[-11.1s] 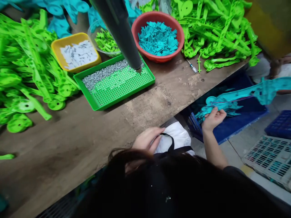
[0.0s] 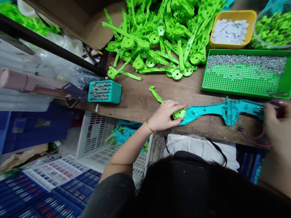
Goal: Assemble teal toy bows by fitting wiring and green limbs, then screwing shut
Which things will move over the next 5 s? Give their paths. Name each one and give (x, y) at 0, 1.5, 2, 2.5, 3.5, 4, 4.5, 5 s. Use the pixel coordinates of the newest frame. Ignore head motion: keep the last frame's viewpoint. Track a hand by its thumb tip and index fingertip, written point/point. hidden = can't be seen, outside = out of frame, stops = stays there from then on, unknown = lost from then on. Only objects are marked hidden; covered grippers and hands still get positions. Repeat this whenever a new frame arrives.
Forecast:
teal toy bow body: (230, 110) (239, 108) (242, 108) (231, 109) (224, 112) (227, 113) stops
green bow limb with round hub: (163, 102) (173, 106) stops
thin red and blue wiring: (257, 138) (220, 112) outside (257, 126) (239, 114) (237, 114) (238, 114) (236, 112)
left hand: (182, 118)/(186, 108) (217, 108)/(211, 105) (235, 111)/(231, 113) (228, 111)/(222, 110) (222, 123)/(219, 112) (232, 116)/(231, 113) (217, 112)/(221, 110) (226, 119)/(223, 119)
right hand: (264, 107)/(271, 103) (230, 120)/(222, 114) unknown

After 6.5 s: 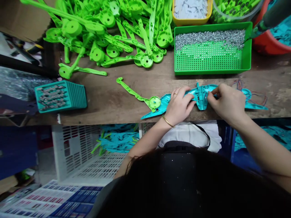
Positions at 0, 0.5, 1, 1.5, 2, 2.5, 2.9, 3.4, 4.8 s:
left hand: (194, 102)/(193, 100) (194, 101)/(192, 100) (195, 101)/(192, 100) (195, 101)/(192, 100) (195, 101)/(193, 100) (195, 101)/(192, 100) (203, 98)/(201, 97) (201, 101)/(201, 95) (197, 101)/(195, 99)
right hand: (210, 93)/(213, 94) (215, 89)/(216, 94) (214, 89)/(215, 95) (208, 93)/(211, 97) (218, 90)/(221, 93) (212, 91)/(213, 95) (214, 93)/(214, 93) (214, 94)/(214, 94) (205, 96)/(205, 97)

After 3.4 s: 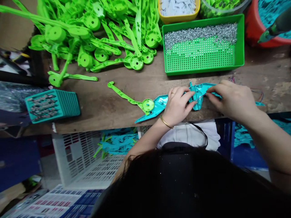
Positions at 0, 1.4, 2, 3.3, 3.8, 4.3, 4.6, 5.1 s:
thin red and blue wiring: (202, 95) (197, 96) (196, 93) (195, 99) stops
left hand: (196, 101)/(195, 95) (192, 101)/(190, 100) (175, 95)/(173, 97) (177, 94)/(176, 96) (177, 96)/(176, 96) (176, 94)/(175, 96) (179, 93)/(176, 97) (177, 92)/(174, 97)
right hand: (208, 93)/(208, 93) (200, 96)/(200, 96) (202, 96)/(200, 96) (201, 102)/(202, 102) (201, 101)/(203, 101) (205, 99)/(203, 95) (205, 101)/(199, 98) (206, 103)/(198, 103)

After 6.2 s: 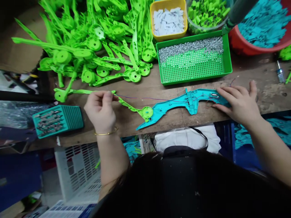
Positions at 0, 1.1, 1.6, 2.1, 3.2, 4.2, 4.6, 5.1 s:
teal toy bow body: (191, 101) (199, 99) stops
green bow limb with round hub: (131, 108) (131, 108) (136, 112) (143, 110) (139, 109) stops
thin red and blue wiring: (175, 100) (174, 103) (170, 110) (172, 105) (171, 109) (175, 107) stops
left hand: (107, 91)/(107, 94) (101, 112)/(104, 113) (122, 112)/(121, 109) (126, 105)/(126, 104) (126, 105)/(130, 104) (128, 100)/(130, 102) stops
right hand: (216, 105)/(214, 91) (246, 81)/(244, 67) (129, 109)/(130, 109) (129, 101)/(133, 102) (138, 116)/(137, 110) (138, 112)/(137, 109) (140, 117)/(137, 113) (138, 117)/(135, 112)

